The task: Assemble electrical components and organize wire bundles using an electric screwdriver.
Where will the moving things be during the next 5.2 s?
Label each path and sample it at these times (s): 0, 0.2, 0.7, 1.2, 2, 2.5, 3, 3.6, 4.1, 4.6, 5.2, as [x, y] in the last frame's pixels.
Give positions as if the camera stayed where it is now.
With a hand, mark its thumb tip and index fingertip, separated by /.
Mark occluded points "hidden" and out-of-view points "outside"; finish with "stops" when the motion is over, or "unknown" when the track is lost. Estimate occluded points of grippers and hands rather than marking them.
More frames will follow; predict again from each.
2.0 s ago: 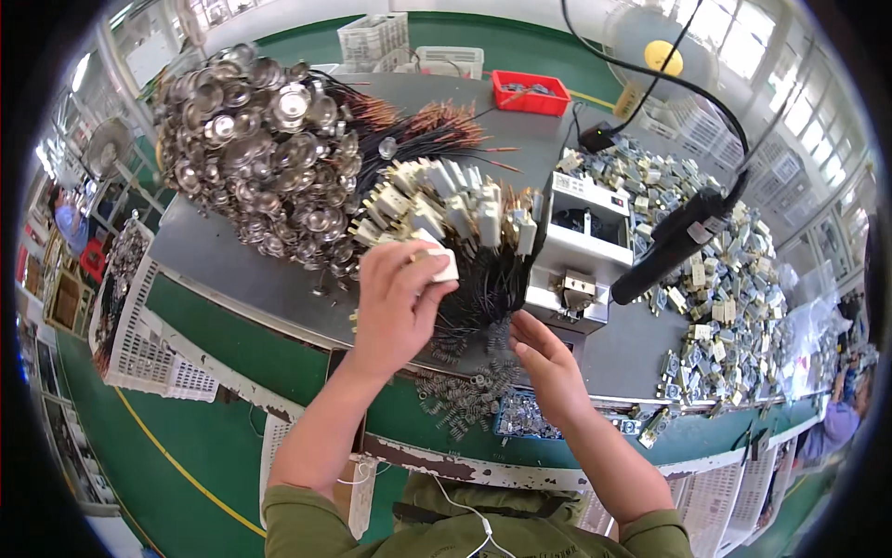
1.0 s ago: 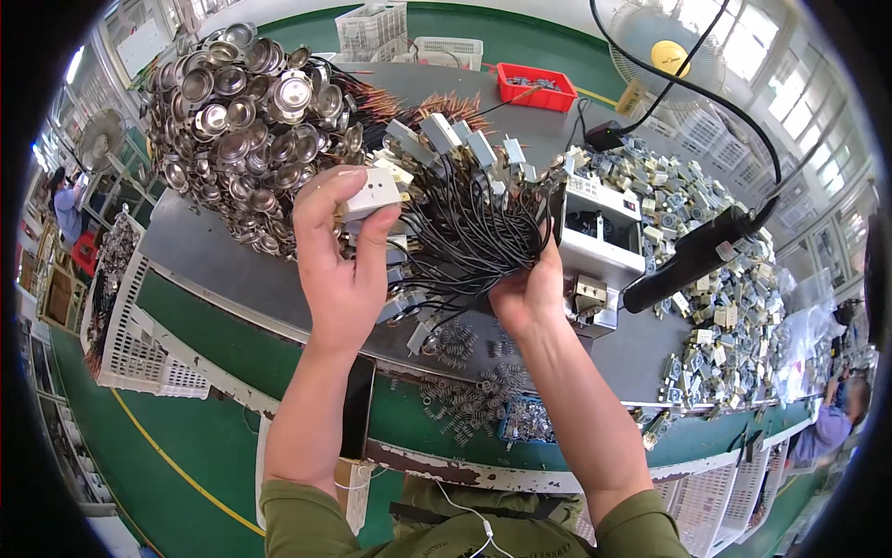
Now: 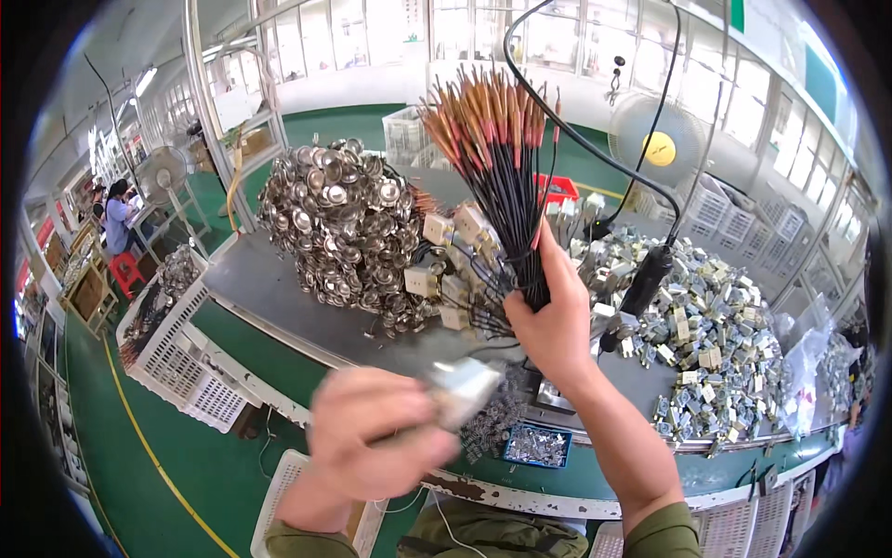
black wire bundle with rectangular switches: [519, 258] [519, 267] [492, 303] [499, 326] [328, 470] [183, 521] [266, 541] outside [329, 511] stops
black wire bundle with round metal caps: [348, 188] [348, 188] [348, 188] [348, 188] [348, 188] [348, 188] [348, 188] [348, 188] [348, 188] [348, 188] [372, 229]
left hand: [434, 417]/[427, 410] [411, 372]/[420, 333] [444, 449]/[446, 416] [448, 349]/[449, 289] [301, 474]/[363, 382] unknown
right hand: [522, 294]/[539, 213] [520, 306]/[538, 225] [491, 330]/[504, 249] [497, 362]/[524, 271] [407, 442]/[389, 374] [468, 376]/[460, 323] [515, 347]/[509, 308] [543, 343]/[542, 314] [504, 329]/[522, 280] [408, 206]/[441, 149] [408, 261]/[400, 225]

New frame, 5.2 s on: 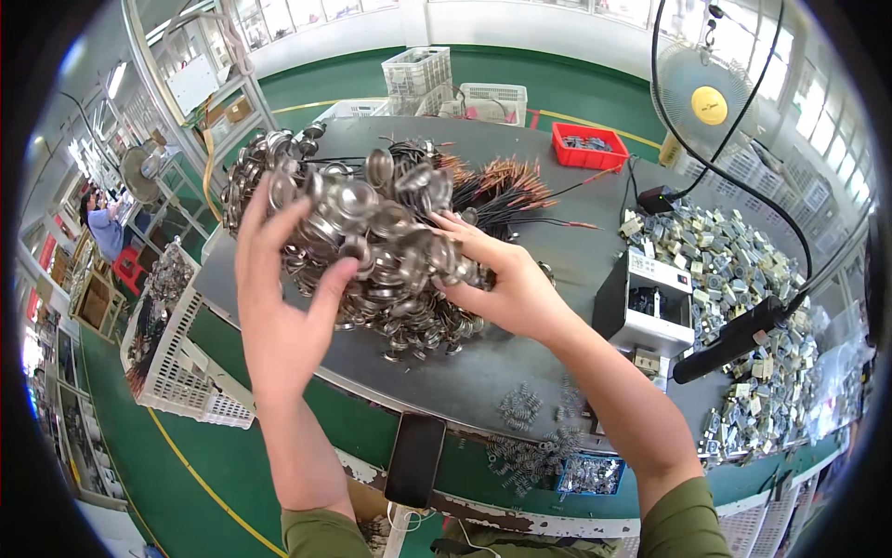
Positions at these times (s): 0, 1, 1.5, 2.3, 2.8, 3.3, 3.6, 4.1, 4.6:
black wire bundle with round metal caps: [383, 223] [396, 232] [447, 272] [480, 302] [605, 295] [718, 295] [711, 320] [621, 309] [485, 308]
pile of wires with round metal caps: [355, 265] [355, 265] [355, 265] [355, 265] [355, 265] [368, 227] [358, 222] [344, 291] [344, 291]
left hand: [335, 257]/[294, 203] [400, 344]/[412, 319] [375, 406]/[364, 384] [386, 385]/[381, 373] [307, 332]/[314, 328] [490, 312]/[521, 289] [456, 289]/[476, 262] [524, 448]/[542, 380] [538, 262]/[518, 199]
right hand: [444, 287]/[428, 233] [417, 191]/[432, 132] [468, 270]/[526, 194] [496, 264]/[465, 267] [608, 260]/[621, 189] [708, 266]/[725, 186] [690, 309]/[721, 228] [588, 312]/[619, 256] [454, 383]/[501, 277]

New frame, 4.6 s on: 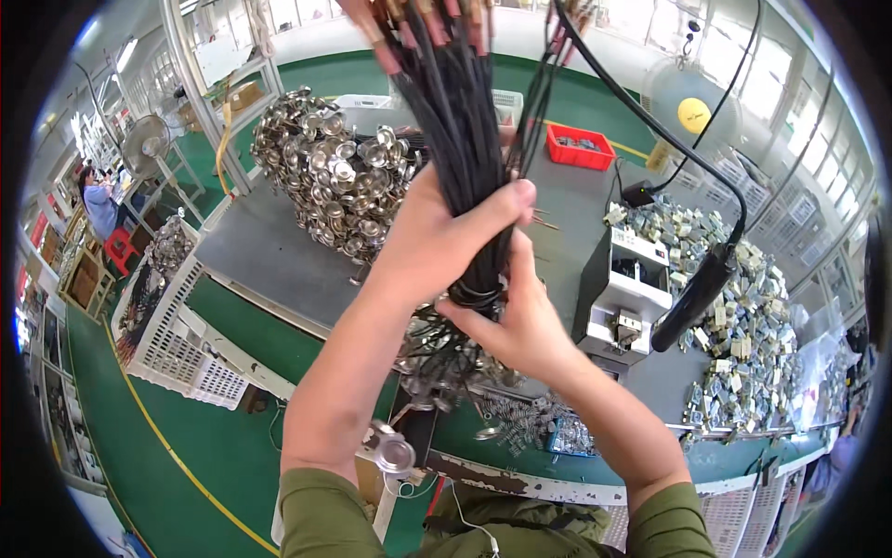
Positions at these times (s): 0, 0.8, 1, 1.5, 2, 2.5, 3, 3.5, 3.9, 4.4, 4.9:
black wire bundle with round metal caps: [477, 265] [363, 344] [344, 345] [382, 319] [420, 276] [370, 297] [332, 288] [325, 277] [346, 270] stops
left hand: [522, 190]/[508, 156] [396, 273]/[401, 243] [334, 259]/[354, 216] [393, 238]/[397, 201] [440, 182]/[427, 165] [342, 189]/[360, 153] [263, 194]/[289, 142] [239, 169]/[253, 139] [291, 165]/[302, 132] [286, 162]/[302, 136] [260, 164]/[300, 132]
right hand: [450, 314]/[493, 225] [494, 303]/[482, 239] [472, 374]/[454, 338] [517, 315]/[514, 271] [404, 458]/[377, 403] [485, 334]/[478, 297] [518, 347]/[510, 333] [503, 381]/[504, 364] [445, 351]/[439, 294] [483, 352]/[494, 303] [485, 356]/[489, 342]

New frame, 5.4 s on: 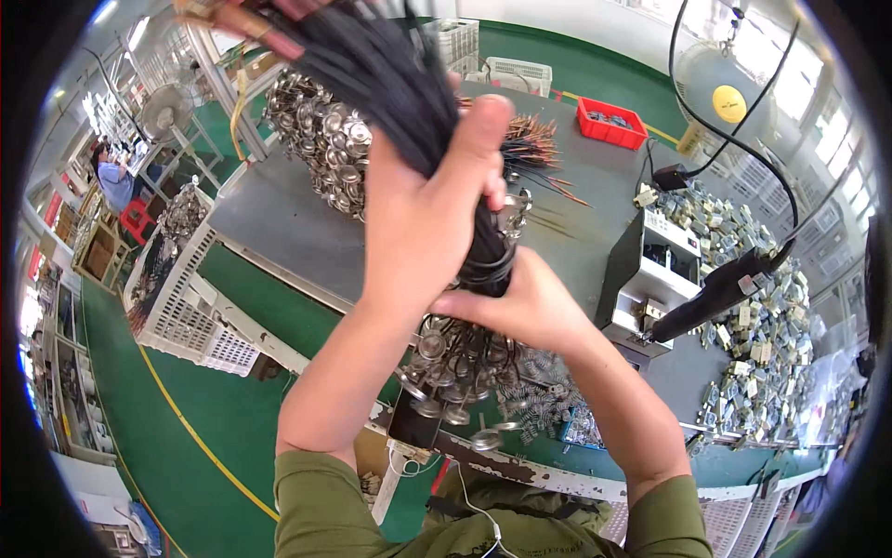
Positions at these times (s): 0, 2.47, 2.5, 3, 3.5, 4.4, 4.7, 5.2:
black wire bundle with round metal caps: [477, 237] [636, 268] [629, 266] [570, 240] [573, 241] [441, 224] [437, 221] [437, 211]
left hand: [486, 93]/[457, 95] [451, 341]/[475, 297] [440, 325]/[473, 283] [517, 378]/[494, 302] [516, 402]/[520, 363] [473, 101]/[476, 76] [463, 135]/[464, 115] [449, 120]/[456, 102]
right hand: [444, 311]/[455, 266] [602, 249]/[571, 211] [592, 246]/[567, 208] [518, 225]/[519, 203] [529, 215]/[533, 199] [439, 287]/[439, 276] [442, 307]/[454, 257] [502, 302]/[502, 277]

